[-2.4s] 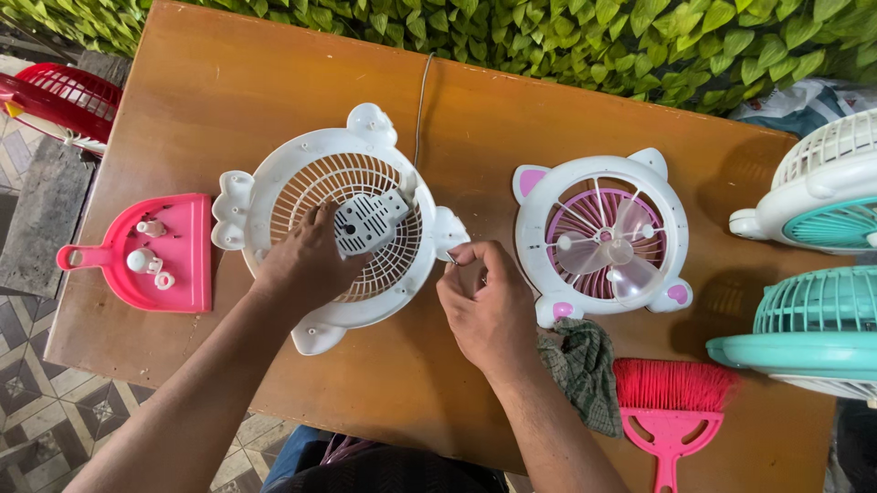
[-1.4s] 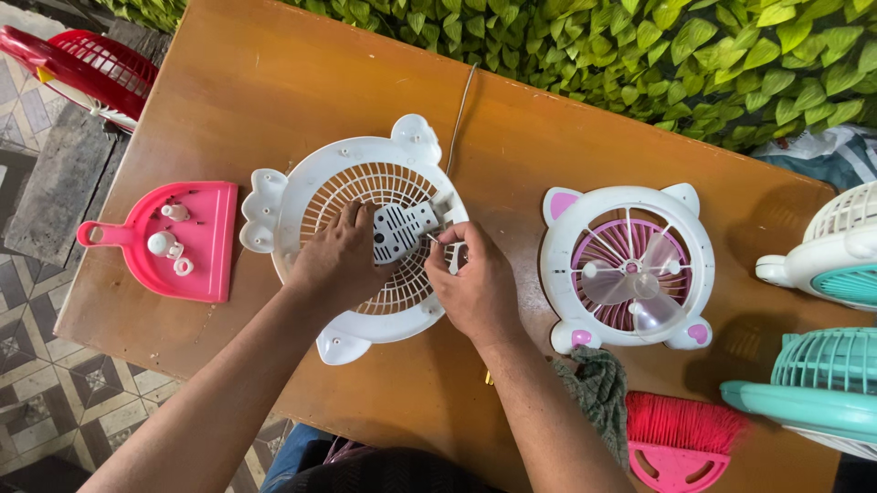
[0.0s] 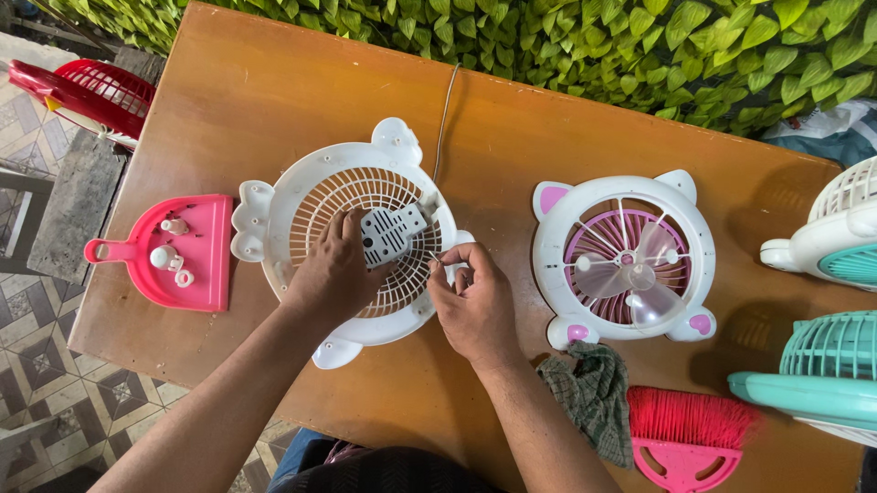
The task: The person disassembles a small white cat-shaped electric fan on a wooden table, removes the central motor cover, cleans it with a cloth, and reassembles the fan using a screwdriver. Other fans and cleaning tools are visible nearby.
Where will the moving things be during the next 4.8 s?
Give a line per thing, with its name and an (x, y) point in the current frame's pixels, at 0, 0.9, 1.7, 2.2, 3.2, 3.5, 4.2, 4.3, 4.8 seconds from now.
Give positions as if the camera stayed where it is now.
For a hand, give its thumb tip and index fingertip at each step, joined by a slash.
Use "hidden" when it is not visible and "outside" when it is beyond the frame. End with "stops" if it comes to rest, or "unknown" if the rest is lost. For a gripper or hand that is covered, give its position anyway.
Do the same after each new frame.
left hand: (396, 269)/(357, 208) (377, 277)/(350, 209) (369, 271)/(350, 208) (367, 269)/(347, 204) (379, 264)/(349, 206) (372, 266)/(347, 204) (370, 265)/(347, 205) (370, 266)/(346, 204) (377, 266)/(349, 211)
right hand: (429, 268)/(443, 269) (395, 258)/(409, 250) (392, 265)/(392, 237) (391, 249)/(401, 240) (355, 199)/(354, 190) (356, 203)/(356, 195) (356, 213)/(357, 203) (359, 215)/(362, 206) (361, 212)/(372, 194)

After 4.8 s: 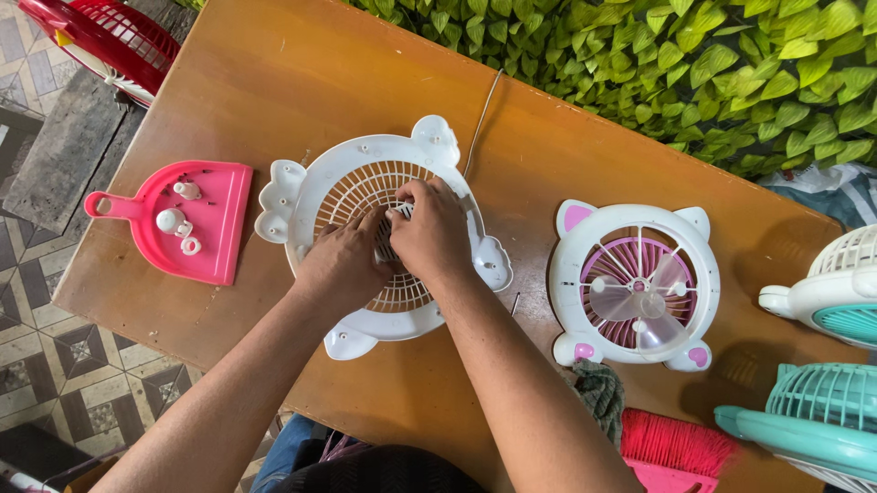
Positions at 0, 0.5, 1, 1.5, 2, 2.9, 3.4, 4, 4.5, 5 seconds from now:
yellow and black screwdriver: (514, 310) (510, 328) (506, 345) (503, 361) (555, 335) hidden hidden hidden hidden hidden
left hand: (402, 268)/(379, 208) (400, 266)/(379, 204) (405, 265)/(379, 199) (406, 274)/(384, 210) (410, 276)/(384, 208) (400, 266)/(378, 204) (392, 256)/(383, 212) (391, 273)/(386, 223) (395, 268)/(385, 221) (391, 268)/(387, 236)
right hand: (392, 211)/(405, 195) (401, 219)/(410, 214) (460, 248)/(461, 253) (506, 394)/(503, 360) (541, 359)/(572, 335) (409, 252)/(419, 224) (406, 237)/(407, 220) (394, 234)/(398, 201) (402, 248)/(393, 208) (395, 231)/(396, 207)

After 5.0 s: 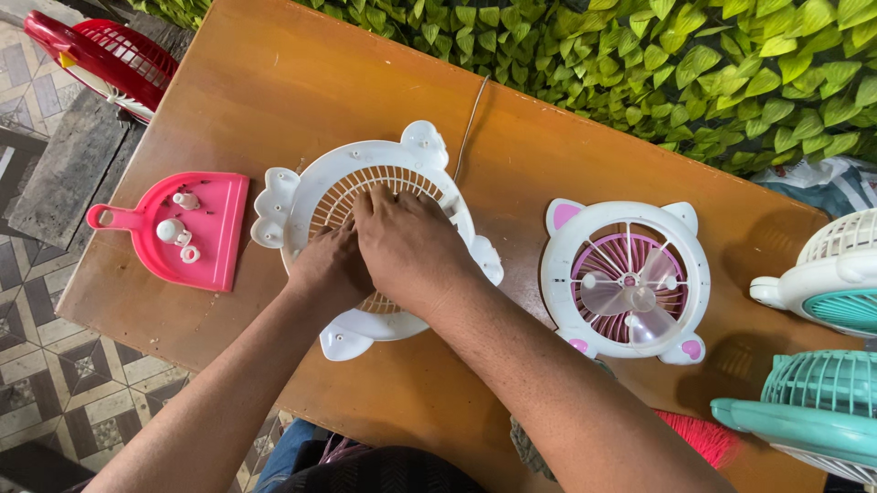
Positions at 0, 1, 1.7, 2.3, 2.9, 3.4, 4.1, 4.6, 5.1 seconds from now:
left hand: (382, 269)/(378, 239) (387, 266)/(369, 224) (392, 266)/(365, 226) (394, 260)/(367, 213) (382, 264)/(369, 241) (385, 270)/(368, 236) (386, 265)/(369, 237) (384, 266)/(364, 238) (394, 266)/(365, 212)
right hand: (383, 230)/(383, 207) (398, 226)/(399, 211) (404, 213)/(397, 189) (401, 217)/(400, 206) (373, 217)/(383, 189) (363, 213)/(369, 181) (366, 201)/(364, 157) (381, 221)/(378, 172) (384, 206)/(400, 176)

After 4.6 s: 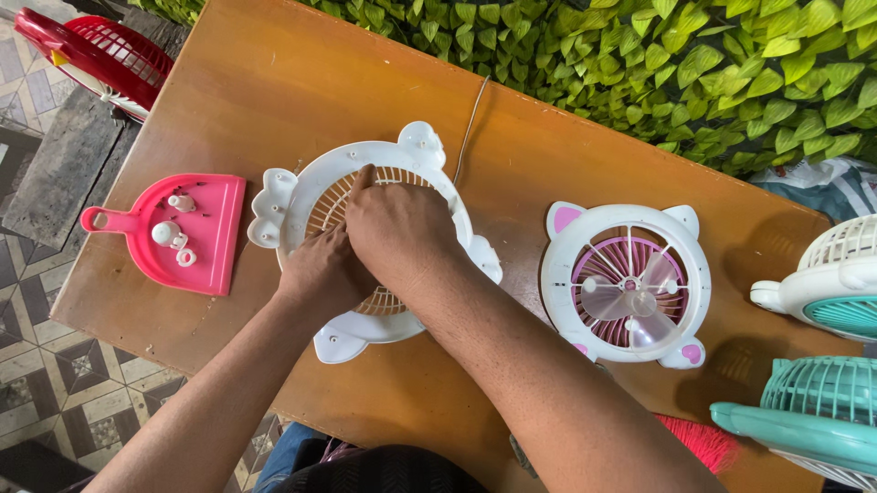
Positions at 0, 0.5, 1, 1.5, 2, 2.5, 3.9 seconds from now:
yellow and black screwdriver: hidden hidden (519, 364) (457, 399) (449, 396) (448, 396) (454, 401)
left hand: (383, 273)/(363, 244) (394, 272)/(364, 218) (380, 283)/(348, 214) (124, 245)/(122, 232) (154, 231)/(147, 211) (169, 211)/(165, 201) (297, 267)/(308, 260)
right hand: (381, 228)/(376, 178) (383, 213)/(399, 182) (536, 394)/(529, 360) (467, 417)/(477, 399) (458, 417)/(467, 403) (456, 416)/(464, 405) (463, 424)/(472, 409)

